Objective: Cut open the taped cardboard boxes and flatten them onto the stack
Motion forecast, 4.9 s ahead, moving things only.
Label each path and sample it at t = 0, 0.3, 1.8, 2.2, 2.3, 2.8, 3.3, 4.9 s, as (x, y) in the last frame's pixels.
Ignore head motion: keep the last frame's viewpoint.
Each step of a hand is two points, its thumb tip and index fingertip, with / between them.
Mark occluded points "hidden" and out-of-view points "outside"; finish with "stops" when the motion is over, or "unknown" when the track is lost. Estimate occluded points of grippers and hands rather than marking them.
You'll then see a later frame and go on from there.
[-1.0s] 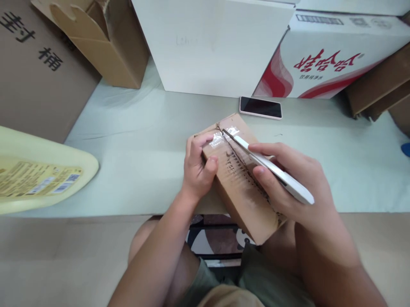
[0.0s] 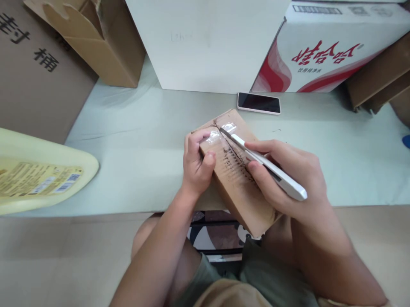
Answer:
small taped cardboard box: (236, 172) (237, 172) (168, 165) (198, 150) (202, 141) (212, 128) (216, 121) (203, 144)
white utility knife: (264, 165) (259, 164) (247, 138) stops
right hand: (248, 163)/(241, 153) (244, 163)/(237, 152) (239, 173)/(221, 166) (241, 172)/(234, 141) (235, 168)/(234, 143) (230, 160)/(236, 158) (230, 159)/(232, 158) (262, 141)/(261, 146)

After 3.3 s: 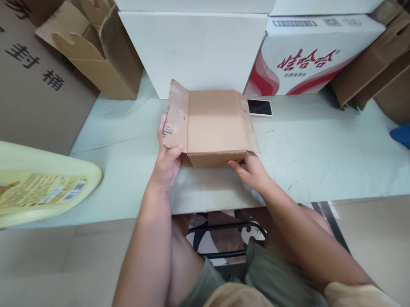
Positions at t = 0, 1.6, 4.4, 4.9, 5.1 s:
small taped cardboard box: (210, 126) (200, 149) (373, 54) (398, 38) (393, 42)
left hand: (184, 146)/(169, 116) (151, 128)/(160, 134) (188, 144)/(188, 148) stops
right hand: (227, 161)/(229, 160) (255, 142)/(255, 147) (354, 93)/(386, 68) (385, 64)/(405, 57) (375, 71)/(397, 59)

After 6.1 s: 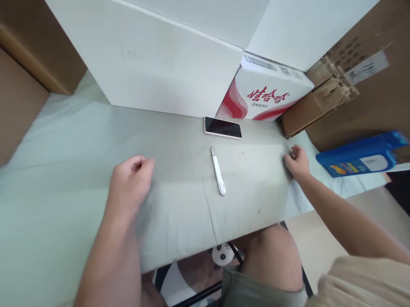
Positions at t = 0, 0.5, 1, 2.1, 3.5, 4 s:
small taped cardboard box: (18, 102) (18, 102) (18, 102) (177, 156) (185, 165) (180, 189)
left hand: (150, 163)/(143, 176) (90, 178)/(71, 203) outside (28, 173)/(51, 146) (121, 163)/(127, 152) (118, 175)/(128, 165)
right hand: (283, 154)/(291, 144) (217, 142)/(209, 130) outside (210, 188)/(219, 188) (232, 193)/(224, 185) (250, 246)/(223, 217)

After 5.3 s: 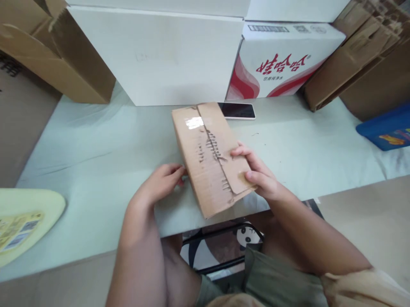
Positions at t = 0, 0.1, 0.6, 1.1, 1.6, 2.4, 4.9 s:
white utility knife: (225, 142) (225, 142) (225, 142) (236, 144) (214, 177) (205, 188) hidden
small taped cardboard box: (210, 158) (202, 165) (197, 181) (197, 181) (201, 183) (197, 184) (177, 170)
left hand: (192, 165)/(187, 177) (168, 145)/(172, 149) (163, 151)/(153, 136) (164, 149)/(154, 137) (168, 151)/(152, 131) (171, 152)/(159, 136) unknown
right hand: (244, 177)/(229, 158) (236, 187)/(222, 168) (236, 164)/(226, 151) (242, 149)/(232, 143) (225, 191)/(227, 183) (215, 191)/(195, 184) (232, 181)/(218, 144)

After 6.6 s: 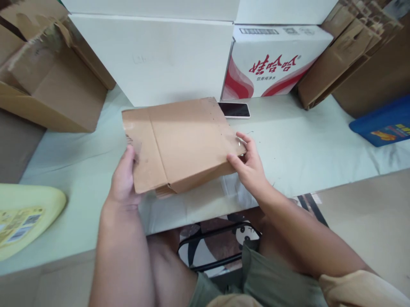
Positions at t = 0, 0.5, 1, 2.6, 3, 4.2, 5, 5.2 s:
small taped cardboard box: (184, 147) (183, 154) (187, 169) hidden (316, 76) stops
small taped cardboard box: (51, 85) (51, 85) (51, 85) (51, 85) (51, 85) (16, 80) (187, 180) (195, 176)
left hand: (134, 139)/(147, 144) (135, 157)/(130, 141) (135, 144)/(132, 148) (84, 148)/(101, 145) (70, 146)/(89, 147) (55, 162)/(68, 169) unknown
right hand: (226, 153)/(233, 135) (240, 143)/(246, 131) (239, 143)/(246, 132) unknown

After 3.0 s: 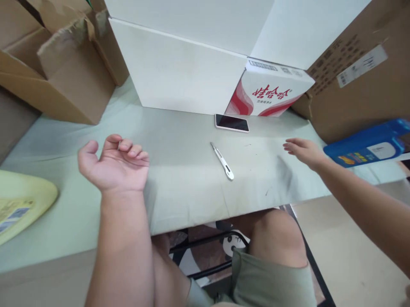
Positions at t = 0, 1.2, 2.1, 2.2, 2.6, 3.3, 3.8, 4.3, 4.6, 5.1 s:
small taped cardboard box: (61, 75) (35, 64) (193, 182) (202, 178) (210, 180) (202, 176) (208, 167) (185, 146) (203, 143) (202, 171)
left hand: (91, 136)/(112, 140) (73, 150)/(84, 159) unknown
right hand: (286, 144)/(283, 142) (50, 95)/(58, 106) (241, 152)/(240, 143) (246, 152)/(243, 143) (249, 153)/(245, 146) (267, 181)/(239, 162) (257, 162)/(252, 148) (252, 163)/(227, 152) (249, 177)/(230, 158) (236, 195)/(227, 187)

